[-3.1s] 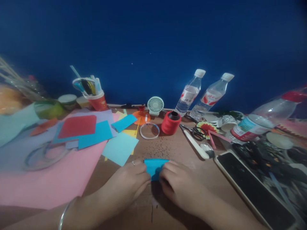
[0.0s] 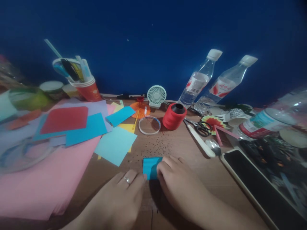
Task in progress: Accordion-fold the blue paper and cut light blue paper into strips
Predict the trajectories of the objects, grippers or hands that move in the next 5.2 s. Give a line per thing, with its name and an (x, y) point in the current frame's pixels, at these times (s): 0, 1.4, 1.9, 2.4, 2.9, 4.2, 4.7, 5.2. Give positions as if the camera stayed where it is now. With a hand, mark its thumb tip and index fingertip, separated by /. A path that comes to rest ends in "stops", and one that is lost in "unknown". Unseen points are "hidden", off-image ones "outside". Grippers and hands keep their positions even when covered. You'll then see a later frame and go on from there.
right hand: (163, 173)/(162, 178) (162, 181)/(163, 186) (164, 179)/(167, 184) (169, 180)/(171, 186) (182, 179)/(181, 185) (169, 189)/(163, 190) (174, 187)/(172, 190) (173, 183)/(172, 189)

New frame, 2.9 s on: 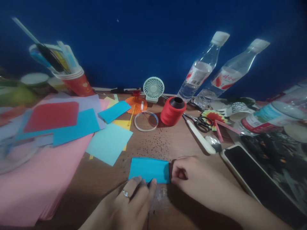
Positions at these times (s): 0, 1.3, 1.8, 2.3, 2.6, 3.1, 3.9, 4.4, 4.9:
blue pleated paper: (150, 171) (152, 169) (152, 170) (150, 171) (150, 172) (148, 167) (148, 205) (152, 193) (149, 189)
left hand: (144, 206)/(157, 185) (140, 187)/(154, 181) (142, 187)/(153, 182) (130, 190)/(145, 184) (121, 191)/(128, 196) (127, 179)/(132, 182) (141, 179)/(138, 190) (141, 180)/(144, 179) (138, 176)/(141, 176)
right hand: (180, 177)/(179, 184) (166, 189)/(160, 189) (171, 188)/(169, 190) (170, 182)/(170, 189) (164, 193)/(169, 190) (159, 176)/(159, 179) (153, 190)/(155, 191) (161, 178)/(158, 176) (163, 173)/(160, 170)

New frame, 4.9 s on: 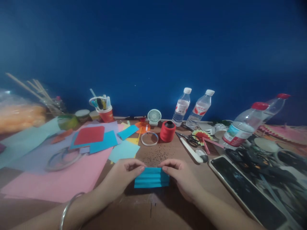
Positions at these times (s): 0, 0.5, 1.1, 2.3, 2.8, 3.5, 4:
blue pleated paper: (152, 178) (151, 183) (154, 179) (154, 175) (153, 194) (155, 185) (154, 189)
left hand: (146, 166)/(147, 170) (144, 171)/(146, 168) (150, 174)/(147, 164) (147, 175)/(146, 162) (151, 172)/(151, 169) (150, 167)/(147, 169) (149, 172)/(150, 171)
right hand: (161, 167)/(160, 167) (160, 173)/(157, 168) (156, 177)/(162, 172) (164, 160)/(163, 159) (158, 172)/(154, 170) (161, 169)/(159, 169) (156, 173)/(155, 174)

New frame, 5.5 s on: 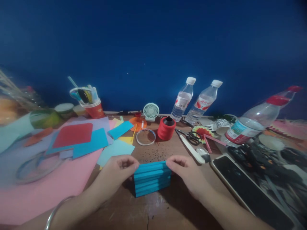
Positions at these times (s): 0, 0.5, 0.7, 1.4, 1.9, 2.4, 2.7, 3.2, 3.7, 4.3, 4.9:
blue pleated paper: (152, 178) (144, 195) (144, 200) (143, 202) (143, 210) (141, 210) (146, 198) (150, 185) (151, 177) stops
left hand: (142, 164)/(138, 171) (150, 181)/(148, 189) (150, 185)/(147, 190) (148, 189)/(144, 193) (145, 191)/(147, 196) (144, 190)/(144, 197) (140, 181)/(139, 189) (139, 171)/(138, 179) (137, 169)/(143, 167) (141, 172)/(143, 171) (143, 176)/(146, 179)
right hand: (166, 161)/(168, 170) (157, 176)/(161, 183) (156, 176)/(159, 183) (157, 174)/(157, 184) (151, 186)/(149, 190) (154, 184)/(155, 188) (159, 175)/(161, 180) (164, 166)/(168, 174) (168, 168)/(161, 168) (163, 172)/(160, 168) (155, 179)/(152, 175)

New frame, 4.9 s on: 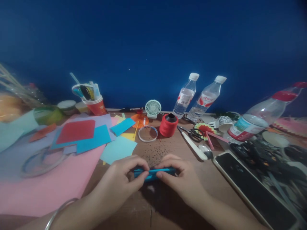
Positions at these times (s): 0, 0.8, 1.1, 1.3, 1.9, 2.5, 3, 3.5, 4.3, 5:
blue pleated paper: (153, 174) (152, 172) (152, 173) (152, 172) (153, 167) (150, 186) (148, 189) (148, 186) (152, 178) (154, 178)
left hand: (145, 171)/(149, 174) (144, 170)/(146, 172) (148, 169)/(149, 173) (147, 168)/(147, 174) (142, 160)/(141, 167) (146, 169)/(147, 165) (145, 171)/(146, 172) (145, 172)/(146, 173) (143, 172)/(146, 177) (140, 176)/(147, 179)
right hand: (158, 174)/(155, 170) (161, 168)/(163, 170) (159, 169)/(160, 169) (161, 167)/(163, 168) (169, 162)/(172, 165) (159, 170)/(157, 170) (159, 176)/(155, 179) (157, 181)/(153, 177) (159, 178)/(160, 176) (166, 177)/(161, 174)

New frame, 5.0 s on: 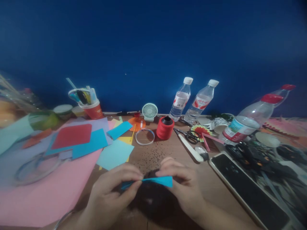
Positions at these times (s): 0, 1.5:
left hand: (136, 180)/(143, 183) (140, 173)/(141, 177)

